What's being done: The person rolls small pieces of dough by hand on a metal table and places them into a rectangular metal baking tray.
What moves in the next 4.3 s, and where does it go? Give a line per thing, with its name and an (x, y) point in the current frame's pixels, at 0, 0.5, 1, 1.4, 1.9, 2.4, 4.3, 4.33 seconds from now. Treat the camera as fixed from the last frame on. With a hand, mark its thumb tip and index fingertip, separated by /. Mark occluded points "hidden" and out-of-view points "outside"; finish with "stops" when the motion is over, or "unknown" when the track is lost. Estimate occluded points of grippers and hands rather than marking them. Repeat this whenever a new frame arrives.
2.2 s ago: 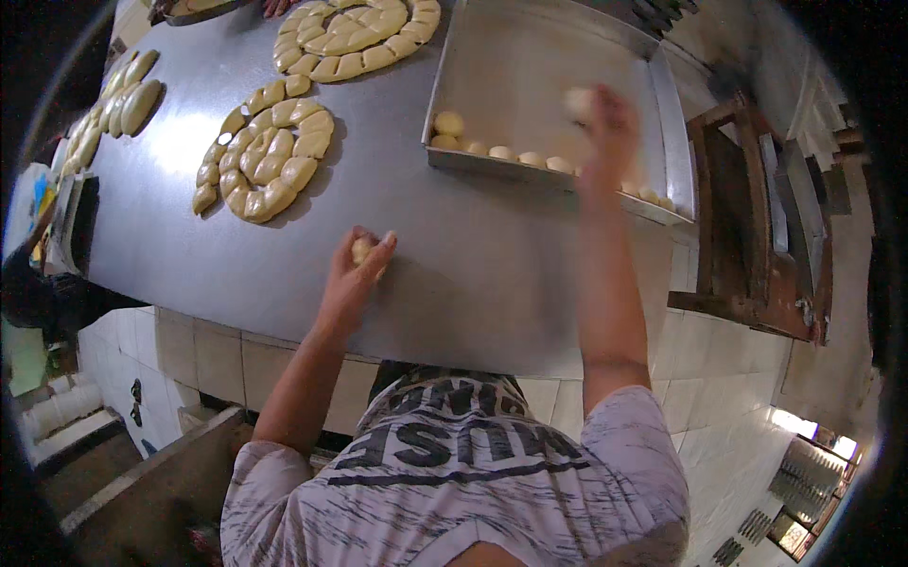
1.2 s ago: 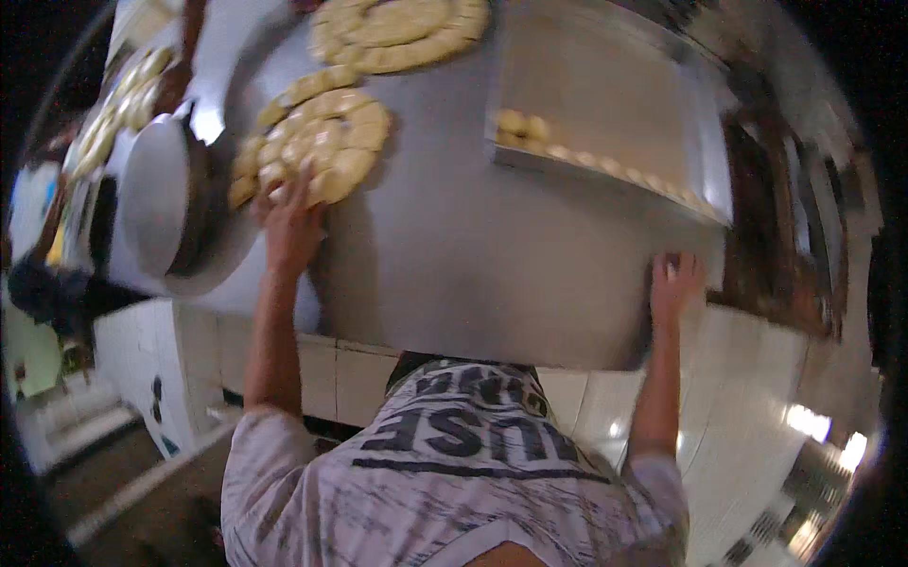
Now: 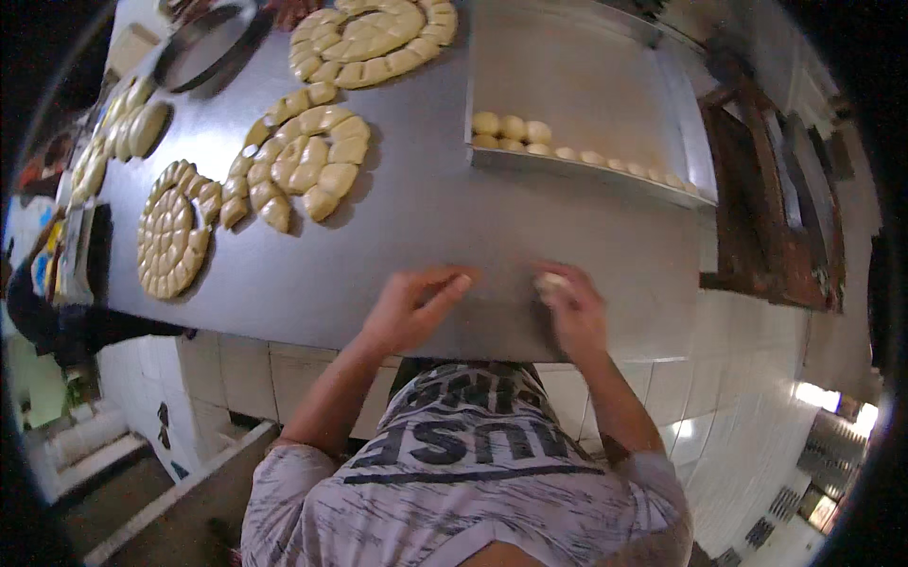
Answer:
small dough ball: (550, 285) (651, 257) (640, 267) (566, 134) stops
small dough ball: hidden (360, 246) (407, 256) (412, 245) hidden hidden (590, 140) (590, 140)
small dough ball: hidden hidden hidden hidden (349, 172) (468, 272) (673, 242) (664, 242)
left hand: (443, 273)/(448, 250) (362, 230)/(353, 214) (438, 251)/(423, 245) (433, 231)/(428, 239) (354, 181)/(335, 157) (466, 266)/(468, 253) (442, 224)/(435, 232) (448, 225)/(440, 234)
right hand: (552, 289)/(547, 269) (633, 252)/(644, 246) (639, 257)/(645, 246) (576, 134)/(577, 118) (636, 260)/(650, 245) (626, 236)/(634, 236) (658, 239)/(666, 238) (650, 241)/(657, 237)

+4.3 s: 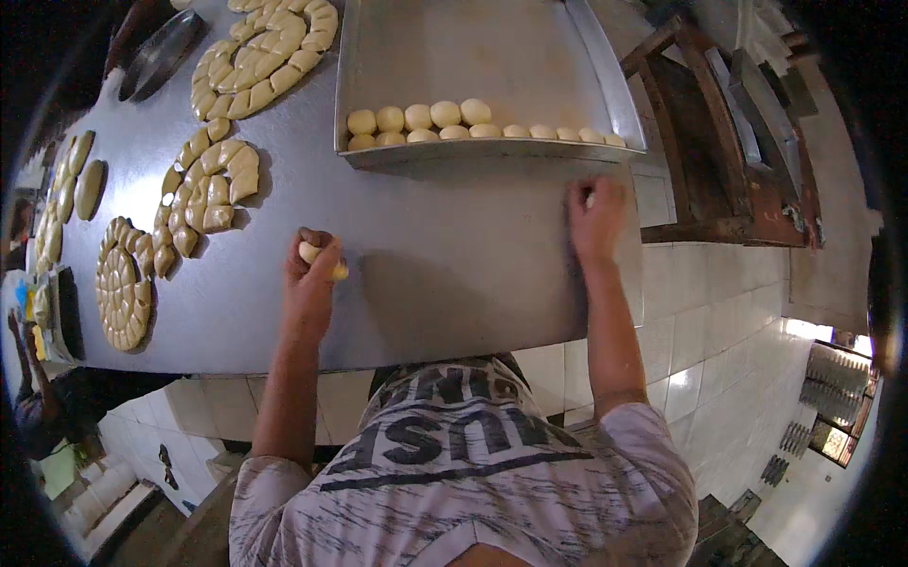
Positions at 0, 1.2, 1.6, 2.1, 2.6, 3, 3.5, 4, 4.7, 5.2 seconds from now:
small dough ball: (590, 201) (502, 113) stops
small dough ball: (321, 259) (560, 258) (597, 204) (549, 99) (528, 112) stops
small dough ball: hidden (183, 238) (262, 250) (360, 240) (510, 233) (598, 235) (580, 178) (551, 108) stops
small dough ball: hidden hidden hidden hidden (215, 221) (234, 234) (317, 265) (344, 244) (554, 251) (569, 180)
small dough ball: hidden hidden hidden hidden hidden hidden hidden hidden (228, 186) (335, 243)
left hand: (329, 241)/(325, 252) (197, 236)/(170, 229) (277, 240)/(275, 242) (351, 249)/(351, 231) (260, 235)/(239, 217) (258, 243)/(245, 223) (331, 252)/(319, 262) (341, 242)/(348, 228) (261, 191)/(250, 166) (349, 227)/(344, 234)
right hand: (572, 203)/(580, 197) (540, 241)/(556, 223) (567, 204)/(578, 192) (577, 94)/(579, 85) (547, 255)/(545, 229) (571, 222)/(586, 215) (569, 216)/(579, 207) (536, 111)/(534, 91) (548, 233)/(561, 226) (560, 205)/(574, 196)

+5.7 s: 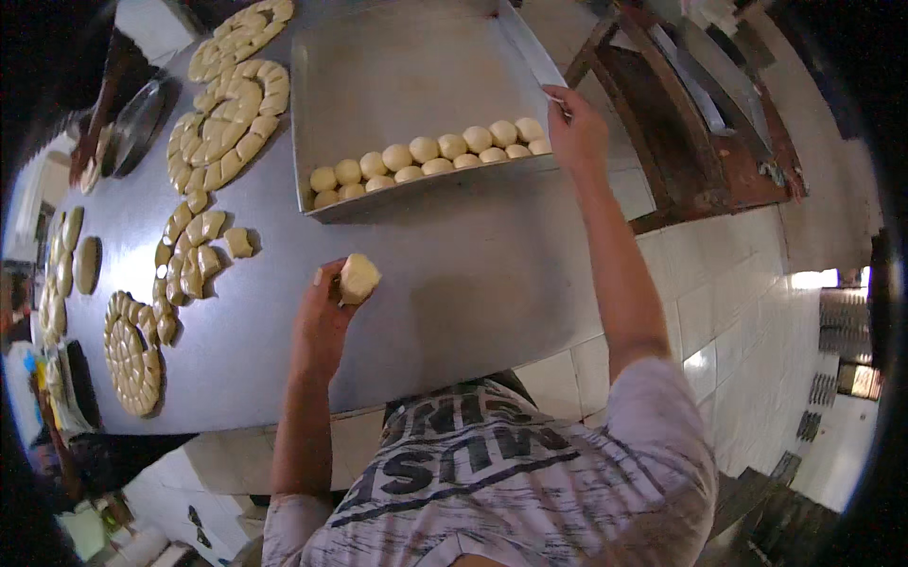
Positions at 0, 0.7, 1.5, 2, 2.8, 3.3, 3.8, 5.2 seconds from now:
small dough ball: (357, 278) (528, 274) (610, 123) (542, 132) stops
small dough ball: (238, 242) (242, 245) (302, 292) (459, 304) (540, 252) (433, 203) (314, 160) (314, 160)
small dough ball: hidden hidden hidden hidden hidden (321, 291) (305, 296) (577, 226)
small dough ball: hidden hidden hidden hidden hidden (287, 305) (223, 340) (258, 337)
left hand: (335, 271)/(357, 263) (253, 245)/(244, 233) (326, 280)/(318, 288) (340, 298)/(351, 289) (177, 317)/(179, 320) (281, 306)/(278, 294) (209, 317)/(223, 317) (271, 331)/(262, 325)
right hand: (539, 116)/(538, 100) (513, 265)/(523, 249) (613, 127)/(623, 120) (463, 299)/(451, 278) (519, 240)/(531, 226) (544, 229)/(548, 214) (327, 142)/(326, 125) (558, 224)/(566, 205)

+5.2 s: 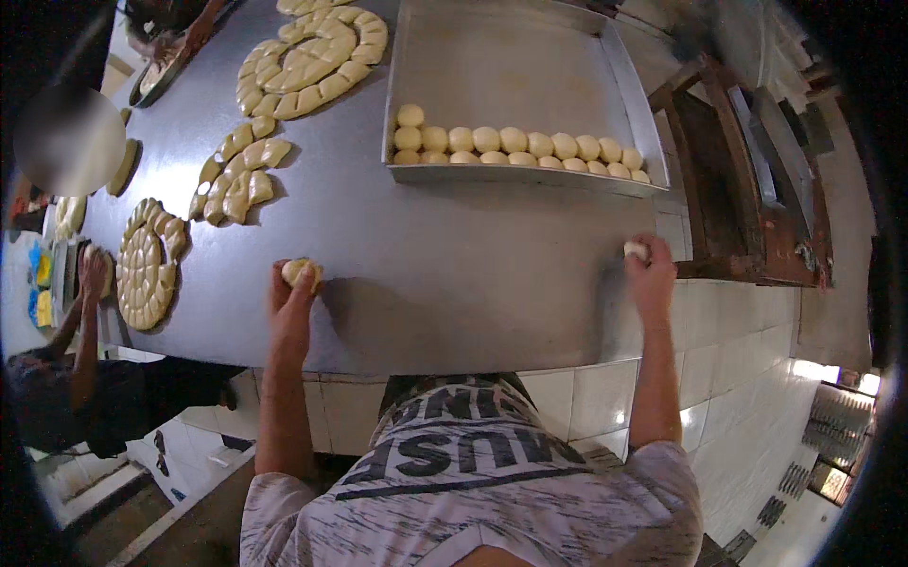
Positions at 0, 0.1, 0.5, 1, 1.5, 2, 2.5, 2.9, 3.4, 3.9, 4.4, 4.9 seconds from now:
small dough ball: (636, 252) (630, 175) (439, 113) stops
small dough ball: (301, 274) (283, 290) (368, 244) (523, 253) (631, 265) (641, 154) (466, 113) stops
small dough ball: hidden hidden hidden (229, 198) (351, 310) (303, 282) (460, 306) (542, 278) (617, 252) (618, 110) (495, 114) (495, 114)
small dough ball: hidden hidden hidden hidden hidden hidden hidden hidden (365, 209) (284, 231) (429, 223) (547, 237)
small dough ball: hidden hidden hidden hidden hidden hidden hidden hidden (318, 200) (250, 244) (399, 239) (347, 238)
left hand: (318, 271)/(310, 263) (301, 272)/(294, 278) (348, 258)/(364, 245) (248, 204)/(233, 180) (336, 301)/(333, 298) (315, 269)/(305, 276) (366, 270)/(378, 253) (269, 191)/(262, 163) (307, 199)/(337, 184) (255, 235)/(252, 229) (405, 250)/(403, 200) (352, 240)/(359, 227)
right hand: (621, 246)/(631, 230) (633, 173)/(641, 160) (398, 195)/(398, 171) (587, 239)/(602, 224) (616, 254)/(629, 242) (643, 145)/(648, 129) (459, 288)/(445, 270) (554, 257)/(568, 247) (597, 237)/(609, 233) (615, 116)/(624, 99) (450, 235)/(452, 202) (557, 255)/(576, 238)

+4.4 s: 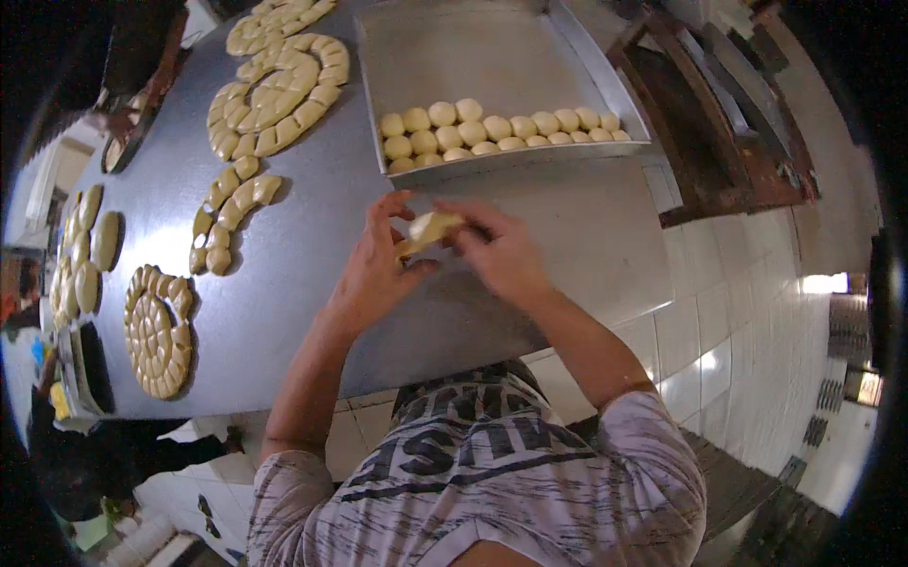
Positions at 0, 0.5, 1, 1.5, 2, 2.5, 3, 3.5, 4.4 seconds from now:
small dough ball: (433, 227) (548, 215) (628, 212) (620, 223) (493, 106) stops
small dough ball: (406, 249) (353, 261) (363, 265) (358, 295) (381, 285) (381, 285) (537, 253) (586, 260) (575, 75)
small dough ball: hidden hidden hidden hidden hidden hidden (394, 282) (339, 269) (364, 257)
small dough piece: hidden hidden hidden hidden hidden hidden (413, 283) (386, 288) (391, 286)
left hand: (419, 258)/(405, 209) (362, 260)/(365, 247) (405, 261)/(390, 246) (385, 269)/(367, 285) (290, 277)/(283, 270) (227, 234)/(214, 238) (399, 289)/(401, 259) (367, 266)/(357, 263) (377, 249)/(375, 257)
right hand: (460, 232)/(453, 201) (559, 230)/(572, 209) (607, 208)/(617, 199) (620, 212)/(625, 199) (541, 91)/(542, 72) (556, 232)/(553, 221) (538, 260)/(535, 225) (577, 243)/(588, 231) (568, 86)/(570, 76)

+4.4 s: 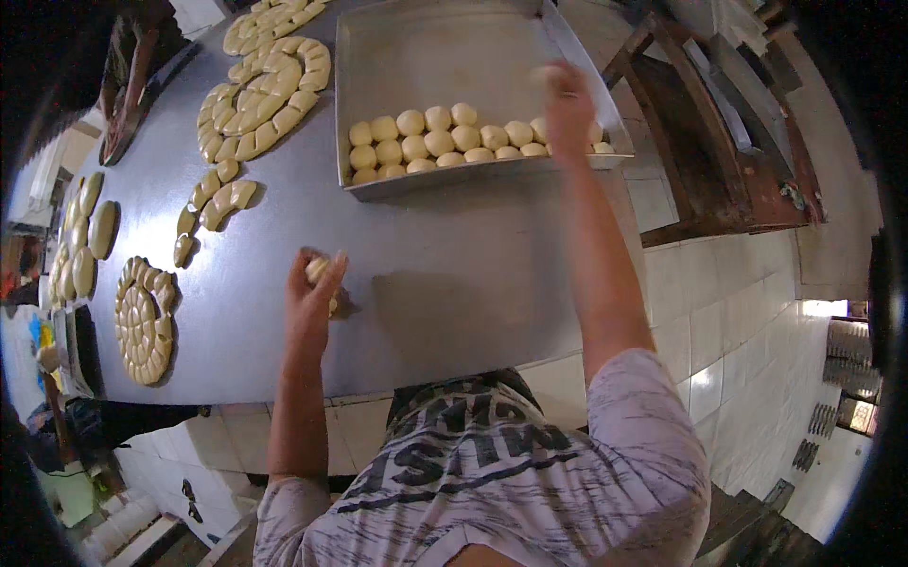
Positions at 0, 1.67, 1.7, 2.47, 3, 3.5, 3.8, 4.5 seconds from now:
small dough ball: (545, 79) (475, 114) stops
small dough ball: (319, 269) (579, 120) (575, 88) (500, 109) stops
small dough ball: hidden (299, 258) (304, 256) (472, 251) (568, 254) (595, 151) (605, 89) (523, 107)
small dough ball: hidden (272, 258) (277, 258) (289, 282) (293, 286) (359, 278) (339, 281) (526, 256)
small dough piece: hidden hidden hidden (198, 198) (198, 198) (198, 198) (198, 198) (191, 235)
left hand: (325, 264)/(325, 271) (284, 259)/(276, 240) (295, 255)/(287, 236) (313, 273)/(299, 280) (329, 274)/(312, 279) (370, 268)/(361, 272) (345, 274)/(338, 268) (223, 229)/(196, 213)
right hand: (532, 92)/(537, 80) (583, 125)/(586, 114) (578, 98)/(582, 88) (511, 229)/(527, 209) (553, 238)/(563, 228) (571, 229)/(578, 214) (594, 95)/(598, 88) (525, 225)/(535, 202)

